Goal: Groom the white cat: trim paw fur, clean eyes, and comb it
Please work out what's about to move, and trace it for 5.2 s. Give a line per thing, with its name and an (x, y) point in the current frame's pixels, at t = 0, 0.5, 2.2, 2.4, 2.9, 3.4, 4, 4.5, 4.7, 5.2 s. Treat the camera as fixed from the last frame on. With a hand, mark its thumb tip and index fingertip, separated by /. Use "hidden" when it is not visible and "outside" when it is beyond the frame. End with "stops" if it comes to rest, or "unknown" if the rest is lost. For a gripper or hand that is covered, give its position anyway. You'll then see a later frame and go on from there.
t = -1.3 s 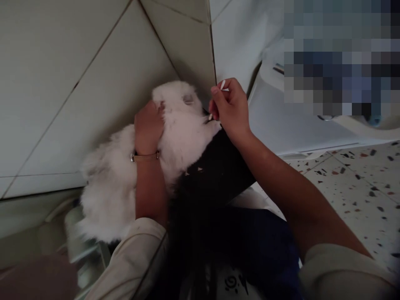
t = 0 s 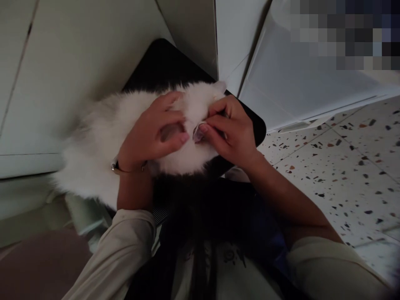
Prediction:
white cotton swab: hidden hidden (210, 144) (212, 140) (233, 137) (212, 144) (236, 131) (236, 131) (222, 136) (248, 123)
fluffy white cat: (134, 137) (143, 144) hidden (172, 130) (172, 130) (174, 130) (174, 127) (177, 125) (174, 125) (156, 136)
left hand: (191, 137)/(187, 129) (214, 128)/(205, 107) unknown
right hand: (202, 128)/(202, 134) (215, 119)/(211, 126) (207, 142)/(200, 146) (208, 138)/(205, 140) (224, 132)/(237, 142) (209, 141)/(205, 146) (230, 122)/(241, 135) (228, 125)/(241, 140) (215, 132)/(219, 142) (257, 112)/(252, 127)

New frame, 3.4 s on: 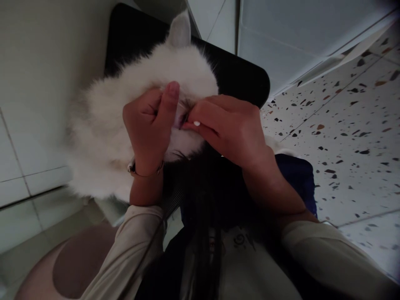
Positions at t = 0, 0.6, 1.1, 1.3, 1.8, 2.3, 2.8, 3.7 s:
white cotton swab: (191, 122) (215, 97) (215, 97) (202, 108) (229, 80) (265, 74) (296, 24) outside
fluffy white cat: (138, 117) (135, 113) (138, 109) (135, 111) (121, 129) (119, 141) (109, 144) (101, 153)
left hand: (172, 86)/(161, 124) (173, 81)/(164, 123) (171, 81)/(162, 123) (175, 83)/(165, 122) (163, 84)/(162, 99) (146, 49)/(139, 60) (146, 68)/(135, 80) (149, 87)/(141, 64)
right hand: (187, 120)/(182, 126) (201, 85)/(224, 101) (202, 90)/(226, 106) (191, 105)/(199, 117) (233, 56)/(238, 85) (282, 36)/(270, 77) outside/(294, 20) outside

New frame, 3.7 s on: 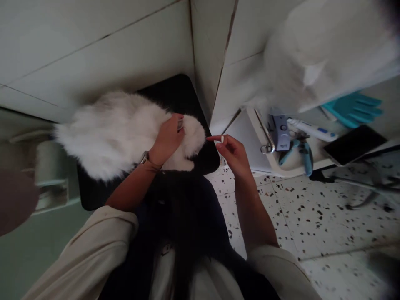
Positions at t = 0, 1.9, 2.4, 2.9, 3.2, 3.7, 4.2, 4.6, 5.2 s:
white cotton swab: (222, 143) hidden (193, 150) (199, 157) (197, 171) (208, 157) (195, 215) (179, 254) (160, 280)
fluffy white cat: (128, 136) (130, 129) (136, 131) (137, 134) (137, 134) (137, 133) (130, 128) stops
left hand: (180, 129)/(184, 118) (181, 147)/(191, 143) (175, 165)/(186, 158) (173, 173)/(185, 171) (172, 171)/(187, 166) (177, 164)/(191, 159) (189, 208)/(196, 193) (174, 245)/(176, 233) (143, 276)/(150, 259)

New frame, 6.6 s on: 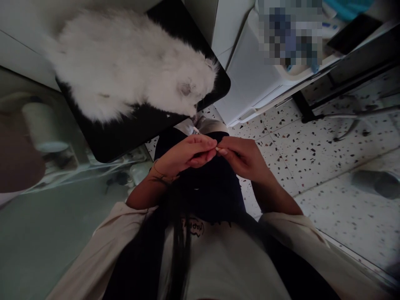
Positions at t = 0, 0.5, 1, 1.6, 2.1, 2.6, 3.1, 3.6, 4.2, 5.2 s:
white cotton swab: (212, 148) (218, 128) (255, 107) (271, 95) (273, 97) (267, 102) (261, 108) (262, 104) (292, 78) (324, 51)
left hand: (224, 142)/(208, 161) (218, 127)/(215, 125) (230, 119)/(227, 117) (248, 124)/(245, 121) (253, 125)/(247, 123) (262, 112)/(263, 117) (259, 112)/(259, 130) (261, 110)/(251, 129) (232, 77)/(243, 93) (205, 69)/(199, 111)
right hand: (218, 153)/(217, 159) (238, 136)/(231, 145) (287, 88)/(286, 119) (300, 58)/(304, 111) (306, 56)/(296, 112) (291, 62)/(289, 113) (290, 64)/(285, 111) (262, 103)/(274, 96) unknown

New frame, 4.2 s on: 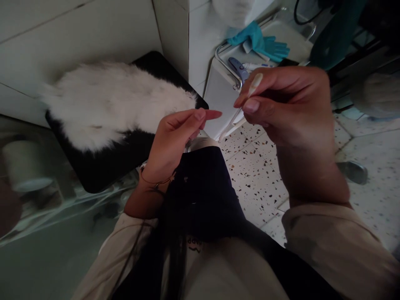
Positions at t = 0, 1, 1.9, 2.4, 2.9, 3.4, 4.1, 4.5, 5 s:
white cotton swab: (240, 108) (252, 95) (219, 105) (209, 125) (194, 118) (183, 107) (181, 103) (181, 104) (185, 100)
fluffy white cat: (118, 103) (118, 103) (118, 103) (118, 103) (125, 98) (122, 98) stops
left hand: (206, 108)/(217, 117) (188, 105)/(187, 132) (159, 109)/(157, 133) (174, 121)/(176, 114) (179, 105)/(177, 109) (181, 97)/(177, 99) (181, 94)/(176, 102) (181, 91)/(177, 100) (183, 92)/(179, 99)
right hand: (236, 106)/(242, 97) (246, 96)/(249, 87) (217, 90)/(219, 100) (208, 118)/(211, 121) (195, 114)/(200, 120) (184, 106)/(189, 109) (178, 103)/(181, 104) (179, 105)/(179, 104) (182, 102)/(185, 105)

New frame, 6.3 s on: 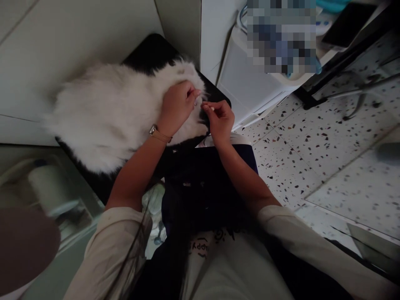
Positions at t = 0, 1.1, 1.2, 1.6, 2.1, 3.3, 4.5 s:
white cotton swab: (207, 106) (249, 90) (235, 84) (228, 83) (222, 81) (207, 98) (221, 86)
fluffy white cat: (127, 112) (130, 112) (131, 112) (134, 108) (140, 101) (153, 101) (150, 99)
left hand: (198, 90)/(194, 102) (180, 89)/(179, 75) (178, 89)/(180, 73) (174, 91)/(194, 65) (207, 90)/(206, 90) (210, 83)/(195, 97) (213, 77)/(198, 94)
right hand: (206, 106)/(207, 109) (244, 97)/(246, 88) (219, 102)/(227, 89) (204, 95)/(203, 96) (207, 86)/(204, 89) (205, 96)/(201, 102) (219, 83)/(214, 87)

